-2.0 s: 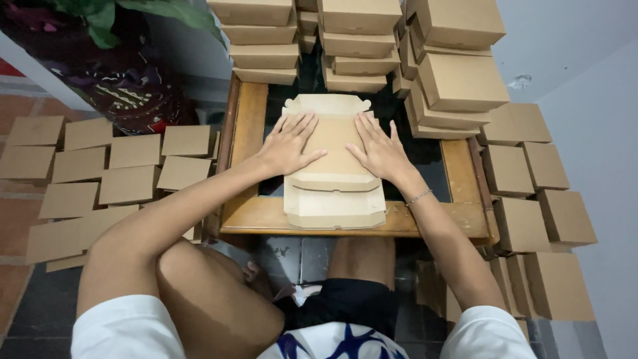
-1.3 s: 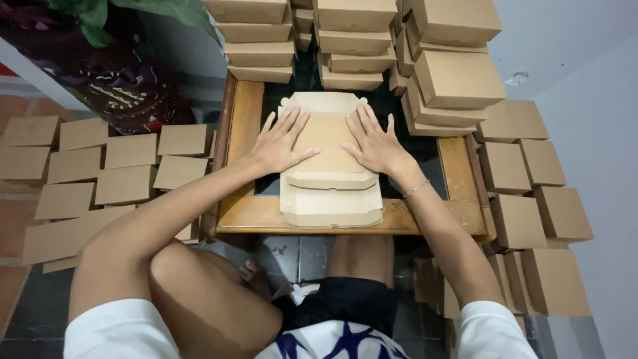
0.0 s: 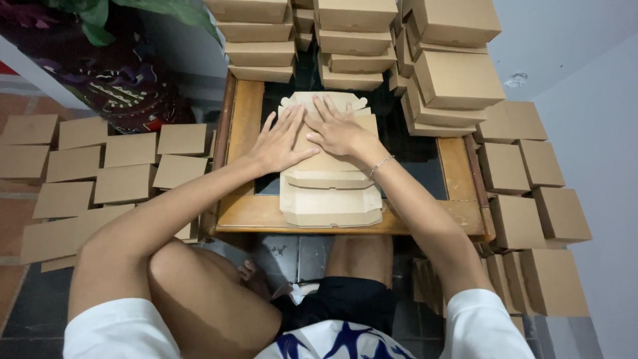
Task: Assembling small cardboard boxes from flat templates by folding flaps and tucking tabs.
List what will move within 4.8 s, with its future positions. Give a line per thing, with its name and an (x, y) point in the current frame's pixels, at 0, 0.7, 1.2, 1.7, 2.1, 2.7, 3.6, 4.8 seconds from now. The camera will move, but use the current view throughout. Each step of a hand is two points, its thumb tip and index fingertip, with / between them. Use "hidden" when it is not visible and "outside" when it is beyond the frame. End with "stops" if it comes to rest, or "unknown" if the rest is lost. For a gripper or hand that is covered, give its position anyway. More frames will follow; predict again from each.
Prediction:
brown cardboard box template: (329, 156) (330, 159) (330, 150) (330, 148) (332, 151) (331, 155) (332, 145) (330, 137)
left hand: (319, 150)/(303, 105) (316, 150)/(305, 104) (318, 150)/(304, 115) (318, 150)/(304, 116) (320, 186)/(323, 129) (319, 161)/(326, 118) (300, 118)/(300, 116) (261, 62)/(310, 96)
right hand: (308, 136)/(305, 117) (298, 137)/(300, 124) (329, 137)/(324, 119) (346, 136)/(342, 119) (352, 130)/(355, 120) (341, 150)/(346, 122) (360, 115)/(385, 83) (319, 158)/(323, 150)

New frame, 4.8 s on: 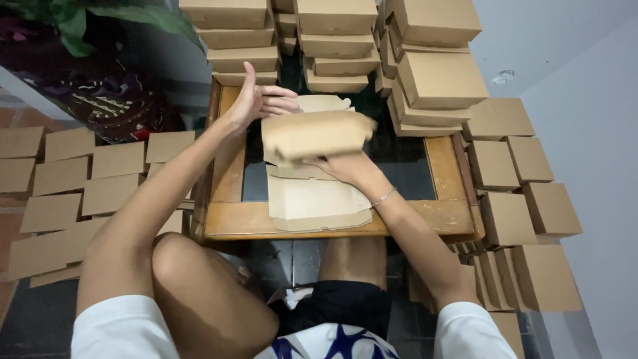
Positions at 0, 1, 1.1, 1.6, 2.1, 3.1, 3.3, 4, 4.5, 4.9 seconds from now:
brown cardboard box template: (317, 138) (319, 151) (320, 151) (315, 144) (314, 154) (313, 153) stops
left hand: (244, 66)/(296, 98) (319, 133)/(319, 118) (318, 133)/(318, 119) (315, 136)/(317, 117) (314, 147)/(320, 117) (301, 144)/(293, 111) (302, 143)/(286, 105) (301, 143)/(285, 101) (302, 143)/(281, 96) (301, 145)/(282, 97)
right hand: (307, 160)/(311, 151) (307, 183)/(305, 158) (306, 185)/(304, 159) (324, 211)/(314, 179) (329, 127)/(326, 111) (328, 140)/(336, 117) (327, 139)/(333, 116) (310, 136)/(308, 118) (293, 133)/(288, 115) (289, 132)/(284, 119)

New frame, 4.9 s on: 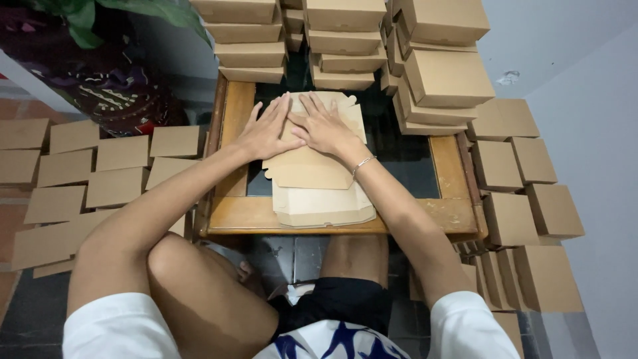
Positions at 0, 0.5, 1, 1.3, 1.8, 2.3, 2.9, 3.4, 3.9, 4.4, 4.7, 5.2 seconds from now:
brown cardboard box template: (313, 154) (314, 151) (315, 150) (315, 150) (314, 145) (318, 107) (337, 102) (310, 166) (322, 181) (321, 174) stops
left hand: (305, 143)/(288, 94) (305, 141)/(291, 104) (306, 140)/(299, 109) (305, 142)/(296, 109) (295, 113)/(294, 103) (284, 92)/(282, 85) (293, 99)/(296, 97) (268, 79)/(302, 102) (305, 131)/(310, 120) (286, 120)/(294, 118) stops
right hand: (294, 130)/(289, 117) (313, 132)/(306, 116) (335, 124)/(336, 125) (336, 122)/(339, 122) (369, 88)/(348, 99) (359, 105)/(341, 103) (328, 111)/(320, 96) (332, 124)/(331, 109) (327, 129)/(327, 122) (341, 122)/(337, 118) (345, 122)/(338, 117) (353, 121)/(339, 122)

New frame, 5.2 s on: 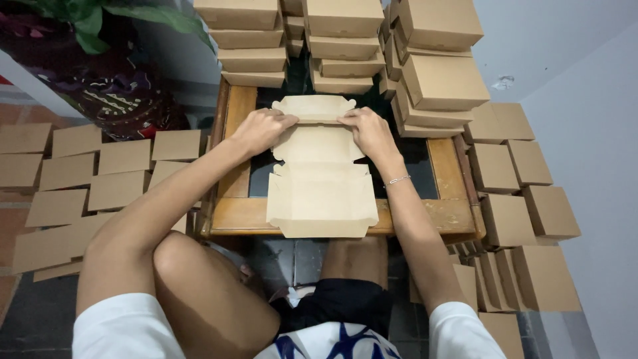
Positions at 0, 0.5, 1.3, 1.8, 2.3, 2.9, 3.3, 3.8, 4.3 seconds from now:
left hand: (285, 125)/(293, 122) (287, 125)/(295, 126) (282, 122)/(293, 120) (277, 123)/(292, 94) (280, 124)/(298, 102) (288, 123)/(295, 118) (287, 124)/(296, 119) (329, 144)/(332, 120) (309, 130)/(307, 105)
right hand: (352, 124)/(337, 125) (349, 136)/(339, 127) (319, 133)/(322, 132) (300, 133)/(301, 131) (294, 136)/(296, 134) (330, 136)/(325, 123) (345, 125)/(349, 119) (355, 109)/(352, 104) (348, 117)/(353, 107)

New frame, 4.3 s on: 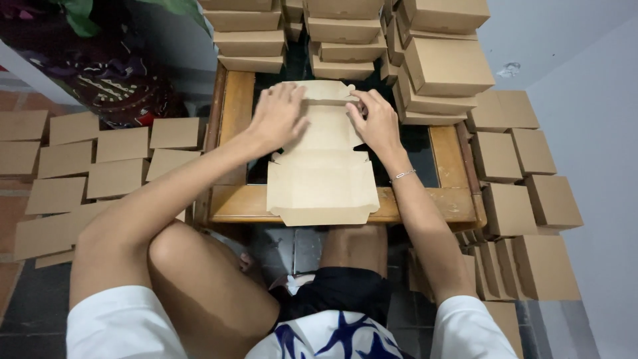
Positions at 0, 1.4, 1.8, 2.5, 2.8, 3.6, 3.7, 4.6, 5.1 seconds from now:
brown cardboard box template: (320, 160) (305, 117) (285, 142) (314, 129) (311, 125) (307, 134) (306, 134) (277, 102) (266, 101)
left hand: (306, 118)/(304, 92) (312, 188)/(294, 175) (338, 140)/(329, 153) (352, 114)/(354, 109) (355, 134)/(368, 112) (350, 109)/(356, 103) (346, 107)/(355, 100) (323, 115)/(328, 113) (317, 118)/(323, 116)
right hand: (347, 104)/(351, 94) (389, 79)/(369, 86) (402, 80)/(372, 80) (364, 108)/(370, 82) (362, 114)/(371, 95) (347, 112)/(344, 85) (344, 107)/(348, 87) (330, 109)/(339, 96) (332, 111)/(334, 101)

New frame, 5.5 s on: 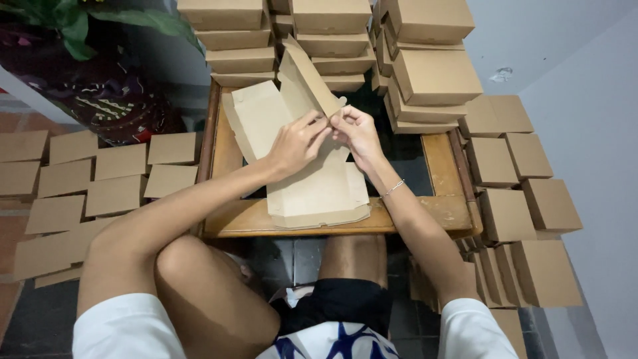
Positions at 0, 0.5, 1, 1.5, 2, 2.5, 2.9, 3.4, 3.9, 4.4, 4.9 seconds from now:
brown cardboard box template: (284, 110) (295, 132) (301, 133) (315, 138) (321, 143) (306, 160) (301, 157) (288, 136) (274, 118) (262, 126) (261, 125)
left hand: (328, 130)/(329, 127) (332, 119)/(329, 113) (330, 122)/(329, 114) (333, 117)/(335, 99) (335, 113)/(338, 90) (334, 115)/(340, 96) (340, 121)/(343, 98) (354, 133)/(375, 115) (321, 150)/(322, 141) (308, 96)/(325, 125) (322, 104)/(323, 118)
right hand: (332, 119)/(336, 120) (331, 117)/(340, 113) (338, 109)/(347, 111) (346, 109)/(364, 99) (351, 98)/(354, 74) (346, 115)/(353, 97) (345, 113)/(354, 96) (396, 116)/(366, 90) (333, 96)/(342, 99) (328, 110)/(339, 105) (327, 112)/(331, 110)

